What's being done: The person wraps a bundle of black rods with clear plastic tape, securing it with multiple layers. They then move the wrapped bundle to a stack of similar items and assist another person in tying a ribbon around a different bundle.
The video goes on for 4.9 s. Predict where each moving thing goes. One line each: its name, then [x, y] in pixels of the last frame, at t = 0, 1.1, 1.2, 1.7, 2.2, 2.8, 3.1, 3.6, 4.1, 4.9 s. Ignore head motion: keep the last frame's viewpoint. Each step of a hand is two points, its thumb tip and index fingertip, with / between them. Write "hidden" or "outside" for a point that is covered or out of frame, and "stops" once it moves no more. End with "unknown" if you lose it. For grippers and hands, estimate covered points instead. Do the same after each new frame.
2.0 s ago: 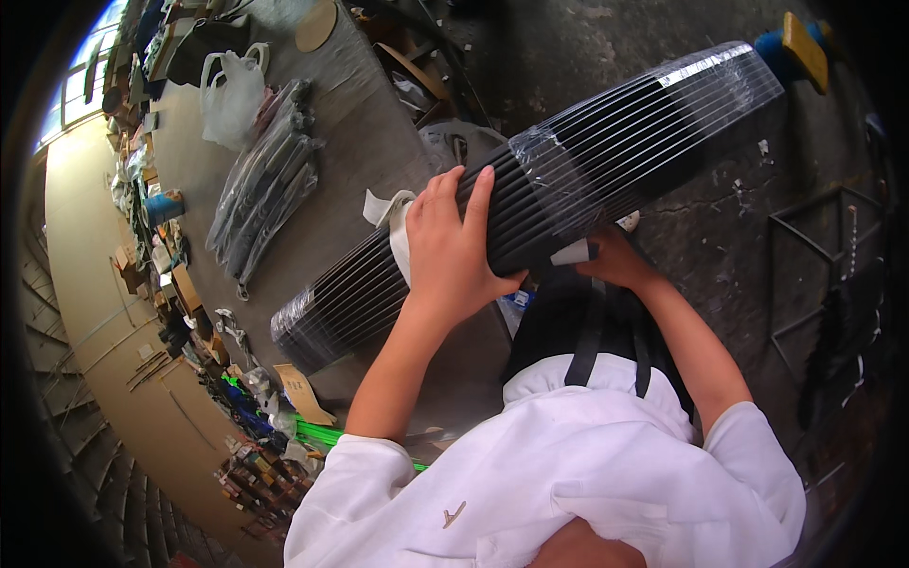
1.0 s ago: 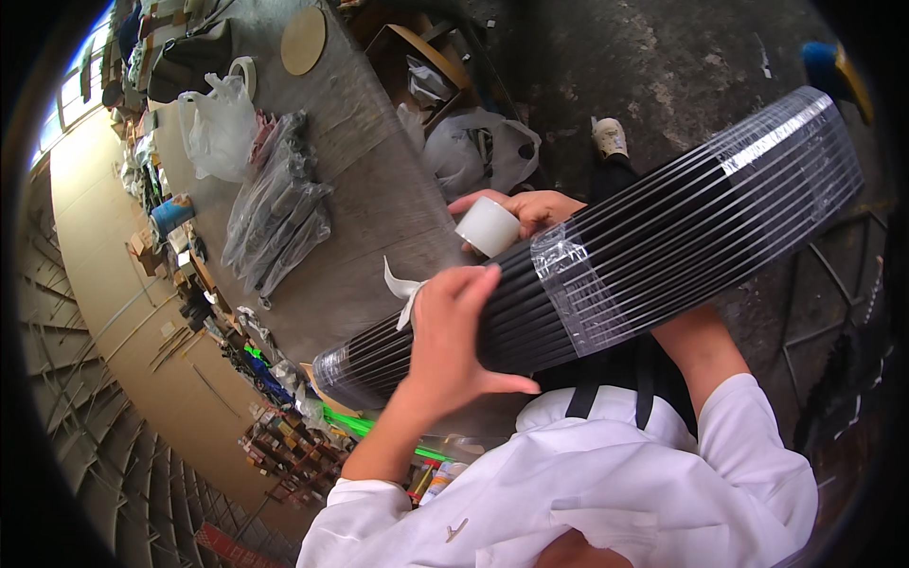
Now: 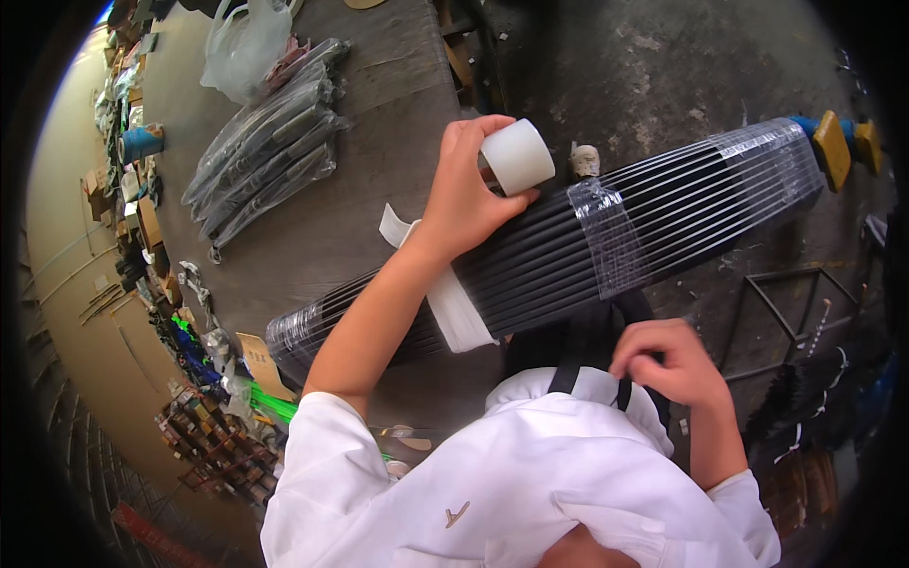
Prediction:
bundle of black rods: [540, 260] [528, 267] [528, 266] [549, 261] [561, 246] [542, 255] [542, 257] [542, 243] [521, 250] [519, 302]
roll of clear plastic tape: [517, 158] [576, 220] [589, 272] [602, 341] [557, 258] [503, 173] [508, 180] [505, 148] [494, 131] [528, 264]
left hand: [530, 193]/[512, 124] [525, 320]/[505, 222] [525, 316]/[504, 222] [516, 311]/[508, 220] [510, 319]/[505, 224] [486, 199]/[496, 147] [479, 201]/[518, 142] [471, 175]/[510, 142] [488, 153]/[520, 138] [517, 311]/[491, 234]
right hand: [632, 361]/[616, 357] [575, 217]/[580, 215] [585, 277]/[590, 267] [597, 353]/[600, 332] [558, 251]/[568, 218] [508, 213]/[486, 171] [507, 214]/[484, 173] [586, 287]/[586, 267] [507, 166]/[523, 138] [535, 308]/[548, 265]

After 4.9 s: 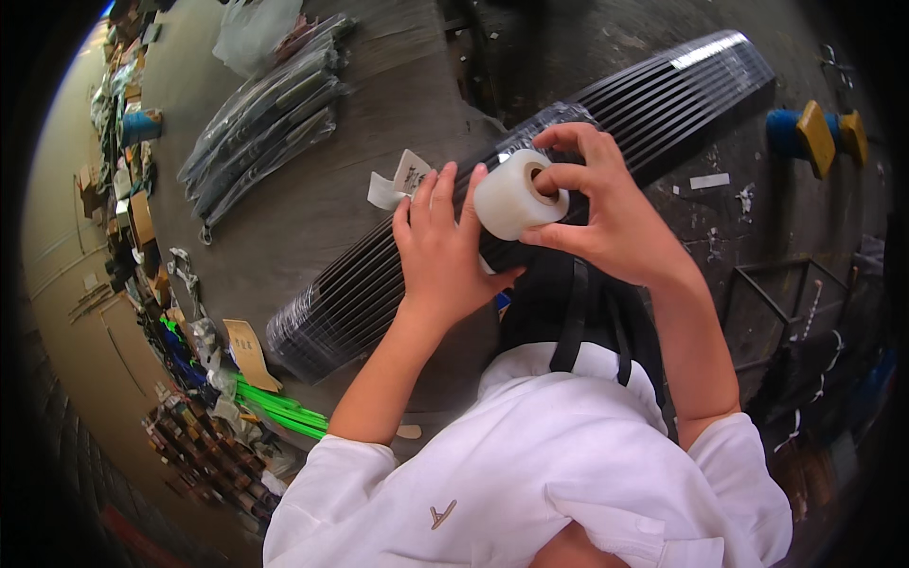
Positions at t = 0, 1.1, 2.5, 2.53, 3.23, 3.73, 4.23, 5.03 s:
bundle of black rods: [511, 250] [531, 194] [538, 224] [541, 210] [522, 215] [512, 213] [589, 199] [556, 188]
roll of clear plastic tape: [520, 195] [570, 235] [517, 125] [516, 121] [518, 109] [523, 105] [628, 95] [618, 238]
left hand: [510, 264]/[482, 177] [495, 269]/[479, 173] [536, 141]/[506, 107] [536, 141]/[506, 105] [522, 138]/[512, 72] [490, 302]/[448, 145] [515, 277]/[515, 181] [499, 289]/[467, 207]
right hand: [528, 239]/[539, 197] [551, 247]/[557, 214] [553, 141]/[534, 121] [566, 159]/[550, 140] [507, 103]/[541, 103] [526, 109]/[545, 115] [633, 98]/[628, 100] [622, 249]/[617, 239]

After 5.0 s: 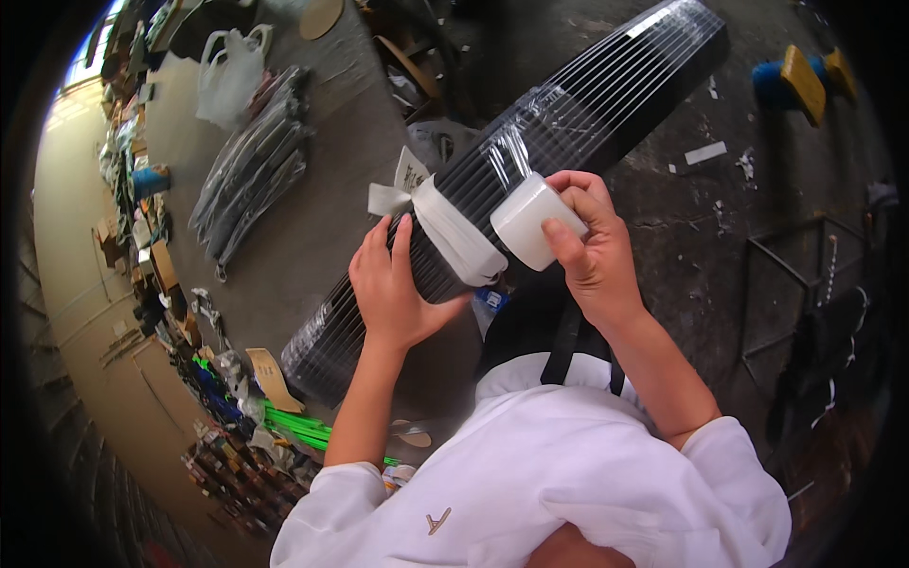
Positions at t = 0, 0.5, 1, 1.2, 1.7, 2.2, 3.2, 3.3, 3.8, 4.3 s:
bundle of black rods: [494, 187] [484, 188] [492, 196] [498, 189] [506, 200] [503, 185] [467, 187] [468, 182] [469, 197] [455, 194]
roll of clear plastic tape: [537, 222] [557, 266] [573, 242] [546, 217] [465, 147] [438, 137] [429, 128] [431, 123] [439, 119] [497, 185]
left hand: [461, 292]/[409, 221] [448, 292]/[394, 222] [449, 298]/[395, 225] [450, 300]/[395, 227] [456, 302]/[398, 228] [451, 243]/[399, 206] [455, 146]/[415, 97] [454, 144]/[415, 94] [460, 152]/[406, 83] [428, 139]/[439, 90]
right hand: [537, 231]/[542, 224] [568, 288]/[577, 272] [571, 251]/[577, 241] [536, 225]/[542, 212] [484, 145]/[467, 159] [452, 126]/[435, 154] [558, 218]/[543, 184] [468, 139]/[490, 91] [417, 139]/[463, 117] [493, 203]/[521, 187]

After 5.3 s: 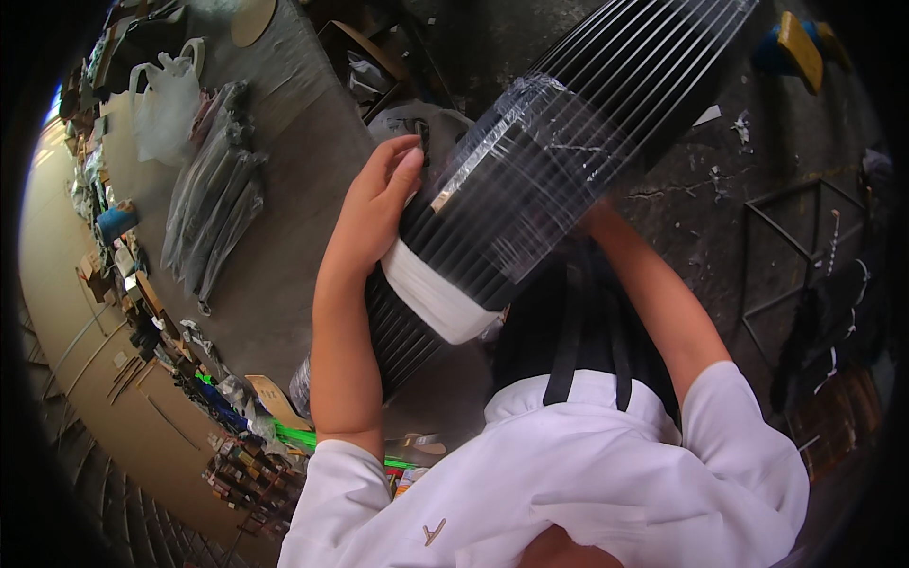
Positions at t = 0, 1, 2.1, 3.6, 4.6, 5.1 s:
bundle of black rods: [497, 206] [498, 217] [494, 232] [478, 265] [503, 220] [507, 227]
roll of clear plastic tape: hidden [432, 163] [418, 143] [396, 200] [563, 285] [504, 222]
left hand: [417, 152]/[421, 140] [436, 166]/[409, 140] [463, 165]/[404, 118] [342, 168]/[341, 144] [388, 150]/[403, 141] [413, 164]/[418, 152]
right hand: [521, 219]/[518, 195] [443, 175]/[430, 159] [411, 155]/[440, 134] [370, 232]/[397, 210] [559, 305]/[561, 275] [501, 207]/[497, 188]

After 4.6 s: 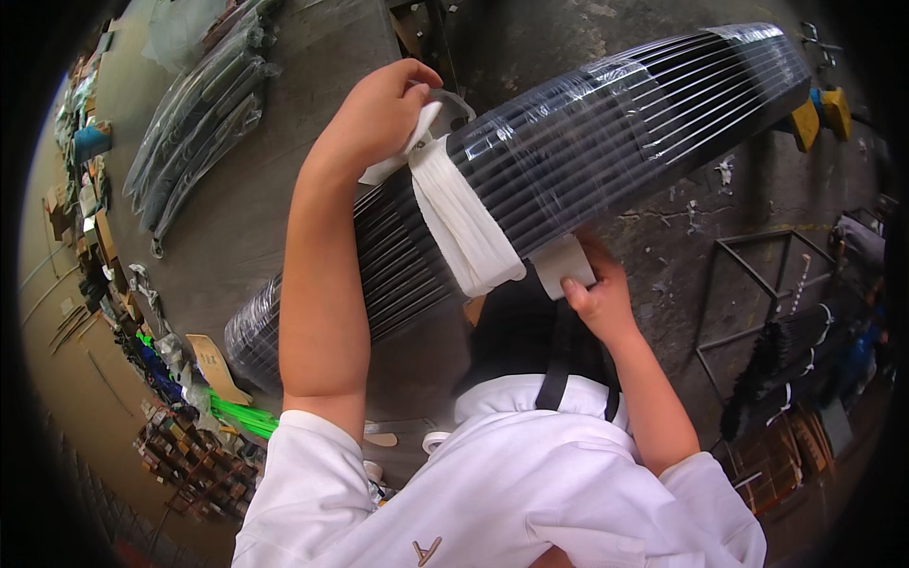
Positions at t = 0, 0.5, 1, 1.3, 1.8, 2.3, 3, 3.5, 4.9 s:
bundle of black rods: [518, 185] [520, 193] [515, 203] [518, 200] [519, 189] [498, 198] [455, 209] [466, 202] [523, 201]
roll of clear plastic tape: [562, 266] [516, 188] [458, 105] [454, 97] [472, 78] [470, 83] [418, 59] [534, 281] [459, 166]
left hand: [420, 86]/[433, 85] [439, 108]/[443, 102] [462, 133]/[435, 66] [462, 132]/[438, 79] [464, 119]/[471, 46] [458, 116]/[447, 33] [462, 259]/[387, 143] [460, 248]/[381, 159] [475, 308]/[429, 152]
right hand: [557, 284]/[561, 256] [509, 180]/[506, 161] [441, 127]/[430, 106] [507, 115]/[477, 109] [492, 49]/[534, 27] [423, 67]/[508, 84] [380, 90]/[438, 65] [520, 296]/[523, 265] [458, 175]/[447, 146]

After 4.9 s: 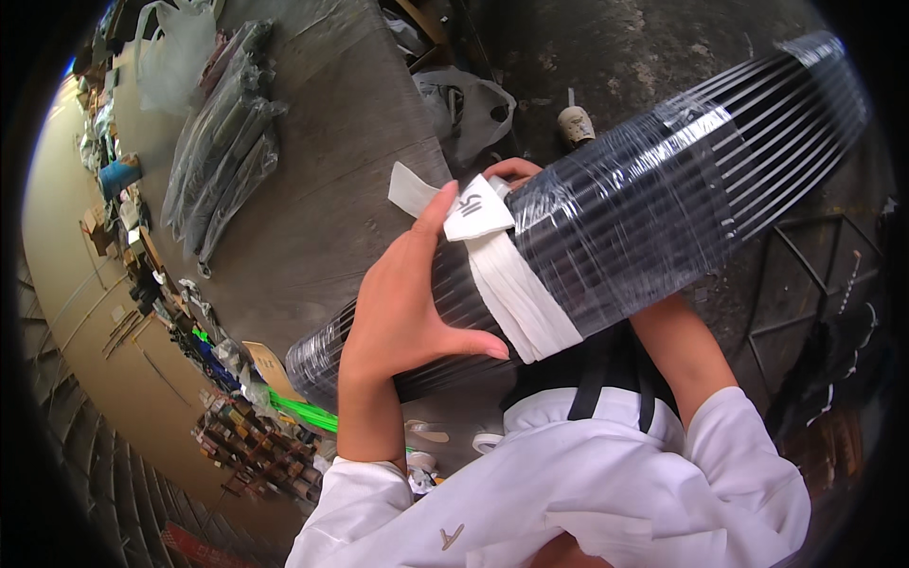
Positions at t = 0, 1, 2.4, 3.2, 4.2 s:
bundle of black rods: [561, 248] [557, 291] [511, 195] [382, 301] [402, 254]
roll of clear plastic tape: [496, 186] [436, 173] [322, 204] [322, 211] [527, 328]
left hand: [509, 362]/[455, 195] [468, 237]/[418, 191] [357, 225]/[292, 199] [373, 269]/[271, 253] [417, 330]/[324, 277]
right hand: [495, 200]/[482, 163] [495, 182]/[442, 195] [557, 154]/[560, 150] [276, 209]/[343, 189] [517, 339]/[541, 319]

